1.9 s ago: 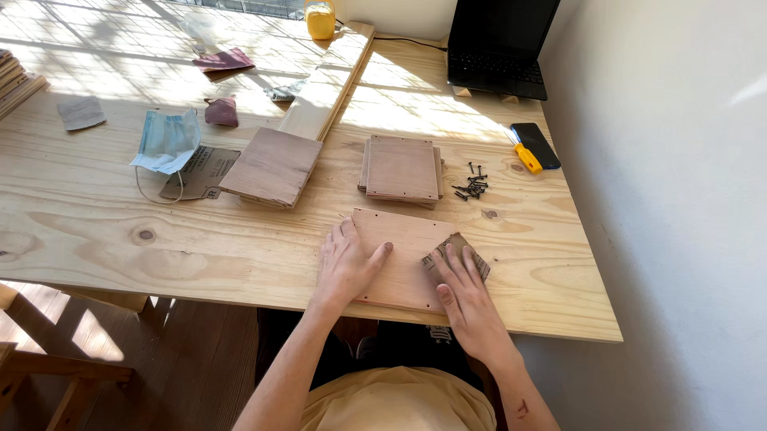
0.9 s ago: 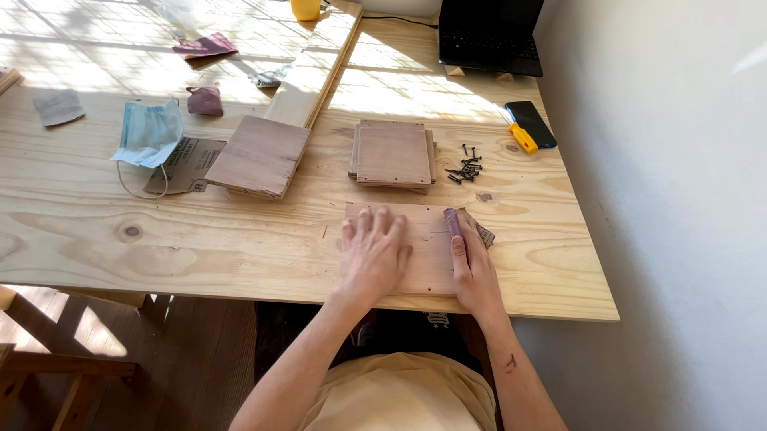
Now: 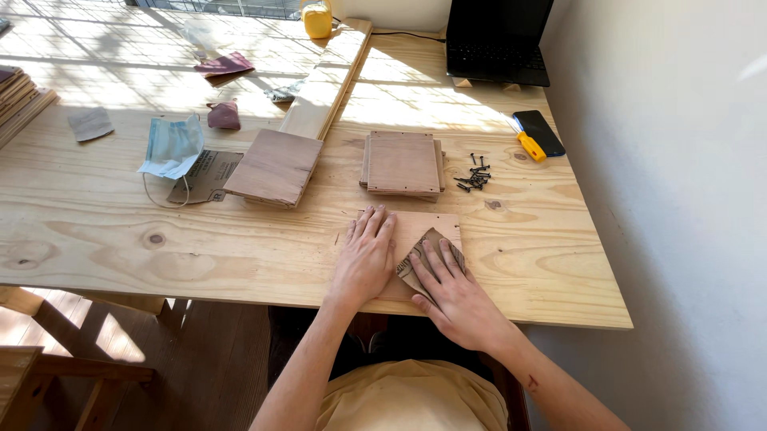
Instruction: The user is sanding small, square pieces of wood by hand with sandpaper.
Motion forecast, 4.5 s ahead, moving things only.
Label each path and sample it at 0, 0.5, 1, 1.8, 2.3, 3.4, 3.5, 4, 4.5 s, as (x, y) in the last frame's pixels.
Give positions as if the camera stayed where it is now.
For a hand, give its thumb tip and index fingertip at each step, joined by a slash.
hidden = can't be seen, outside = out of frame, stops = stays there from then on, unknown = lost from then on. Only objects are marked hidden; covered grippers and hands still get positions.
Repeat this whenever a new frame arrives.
folded brown sandpaper: (430, 261) (435, 249) (452, 227) (453, 249) (432, 254) (454, 232) (453, 242) (452, 233) (449, 257)
right hand: (413, 294)/(411, 256) (418, 279)/(415, 242) (430, 263)/(427, 229) (432, 277)/(431, 240) (425, 283)/(414, 248) (437, 257)/(441, 223) (433, 271)/(439, 235) (435, 259)/(439, 226) (424, 284)/(435, 248)

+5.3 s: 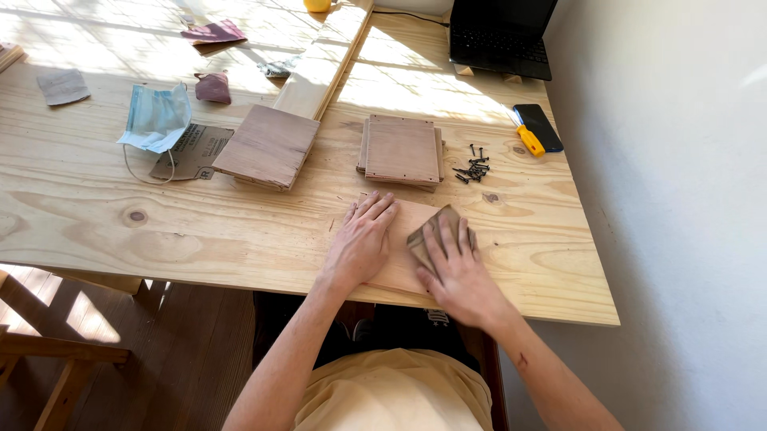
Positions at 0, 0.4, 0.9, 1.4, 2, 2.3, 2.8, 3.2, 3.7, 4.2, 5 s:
folded brown sandpaper: (441, 237) (444, 214) (428, 252) (413, 269) (439, 249) (445, 235) (471, 237) (465, 271) (439, 238) (433, 266) (408, 289)
larger square plywood panel with drilled holes: (406, 247) (409, 245) (399, 254) (397, 253) (395, 258) (396, 256) (403, 258) (394, 258) (391, 246) (393, 257) (391, 255)
left hand: (381, 231)/(400, 205) (385, 229)/(395, 202) (382, 225)/(379, 193) (378, 216)/(375, 195) (373, 220)/(376, 198) (373, 222)/(378, 200) (372, 237)/(367, 218) (398, 273)/(383, 240) (383, 256)/(391, 219) (369, 246)/(394, 229) (368, 253)/(391, 225)
right hand: (412, 276)/(422, 232) (423, 247)/(423, 211) (415, 288)/(405, 245) (404, 306)/(391, 262) (417, 295)/(410, 251) (425, 277)/(417, 238) (448, 264)/(449, 228) (444, 296)/(447, 258) (417, 269)/(421, 229) (412, 301)/(410, 259) (395, 325)/(393, 276)

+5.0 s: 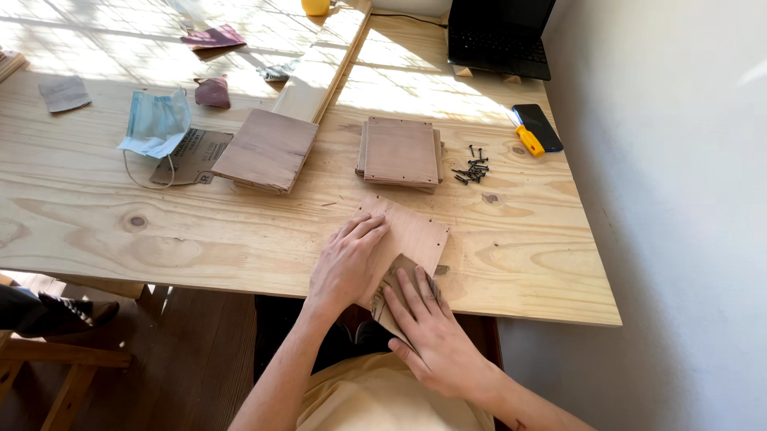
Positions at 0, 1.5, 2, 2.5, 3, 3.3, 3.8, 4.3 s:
folded brown sandpaper: (405, 292) (401, 270) (407, 248) (424, 227) (429, 225) (435, 269) (429, 236) (440, 259)
left hand: (366, 257)/(389, 227) (349, 255)/(383, 216) (350, 251)/(385, 215) (362, 246)/(380, 218) (361, 244)/(381, 222) (373, 227)/(382, 217) (383, 233)/(375, 212) (383, 231)/(371, 215)
right hand: (393, 328)/(390, 279) (387, 308)/(380, 263) (388, 286)/(390, 243) (402, 253)/(403, 219) (409, 250)/(407, 216) (413, 301)/(412, 261) (406, 263)/(408, 230) (413, 288)/(420, 249)

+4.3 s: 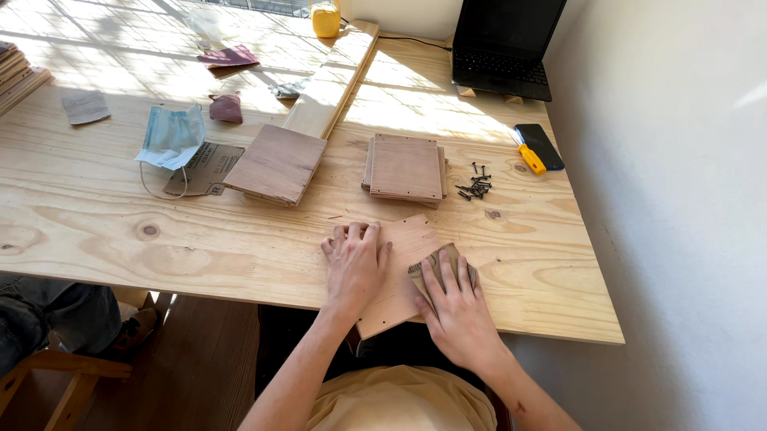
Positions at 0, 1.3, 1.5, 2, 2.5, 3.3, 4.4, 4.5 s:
folded brown sandpaper: (443, 273) (426, 255) (413, 295) (422, 289) (426, 285) (441, 258) (442, 264) (436, 245)
left hand: (388, 244)/(377, 228) (389, 246)/(378, 227) (388, 246)/(378, 227) (388, 246)/(378, 227) (389, 245)/(378, 227) (389, 248)/(395, 234) stops
right hand: (417, 301)/(424, 262) (400, 287)/(410, 249) (389, 326)/(396, 282) (399, 323)/(401, 279) (405, 319)/(404, 277) (421, 285)/(414, 253) (424, 285)/(420, 251) (420, 267)/(416, 236)

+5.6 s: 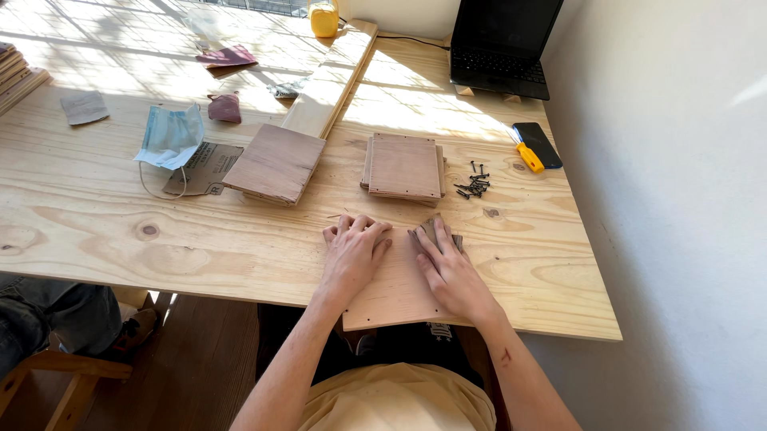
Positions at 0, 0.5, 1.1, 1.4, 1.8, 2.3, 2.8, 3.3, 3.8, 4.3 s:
folded brown sandpaper: (435, 239) (439, 249) (434, 238) (451, 257) (444, 246) (435, 280) (450, 322) (444, 249) (460, 291) (447, 342)
larger square plywood panel with drilled holes: (395, 273) (395, 273) (395, 271) (393, 285) (393, 287) (397, 287) (399, 281) (393, 272) (395, 265) (395, 257)
left hand: (388, 243)/(391, 231) (389, 243)/(392, 229) (390, 243)/(393, 230) (391, 244)/(392, 237) (391, 245)/(394, 241) (391, 245)/(392, 240) (385, 236)/(385, 236) (418, 293)/(400, 243) (419, 273)/(415, 240) (416, 255)/(408, 230)
right hand: (420, 261)/(416, 234) (421, 272)/(419, 241) (415, 260)/(415, 232) (429, 285)/(429, 251) (426, 268)/(426, 236) (415, 314)/(410, 273) (423, 356)/(426, 310) (427, 270)/(427, 240) (435, 318)/(441, 279) (432, 384)/(427, 335)

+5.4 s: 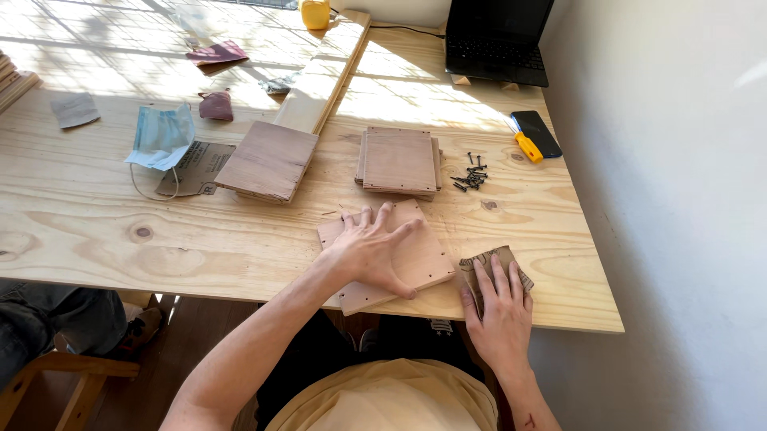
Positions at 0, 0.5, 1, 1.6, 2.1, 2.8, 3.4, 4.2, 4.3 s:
folded brown sandpaper: (496, 275) (498, 276) (498, 273) (492, 272) (498, 270) (457, 273) (414, 255) (426, 264) (430, 286)
larger square plywood panel with drilled holes: (386, 254) (342, 215) (259, 154) stops
smaller square plywood panel with drilled holes: (399, 159) (399, 159) (399, 159) (399, 156) (395, 177) (384, 261) (382, 267) (387, 265) (389, 265)
left hand: (415, 298)/(420, 217) (363, 243)/(367, 182) (310, 171)/(274, 124) (446, 169)/(397, 133) (432, 201)/(406, 135) (390, 296)/(411, 238) (375, 243)/(383, 224) (387, 233)/(392, 225) (387, 233)/(391, 225)
right hand: (464, 291)/(477, 261) (465, 290)/(477, 260) (467, 288)/(479, 258) (464, 288)/(474, 258) (469, 285)/(473, 257) (436, 303)/(434, 267) (393, 289)/(396, 250) (404, 299)/(406, 259) (405, 317)/(407, 274)

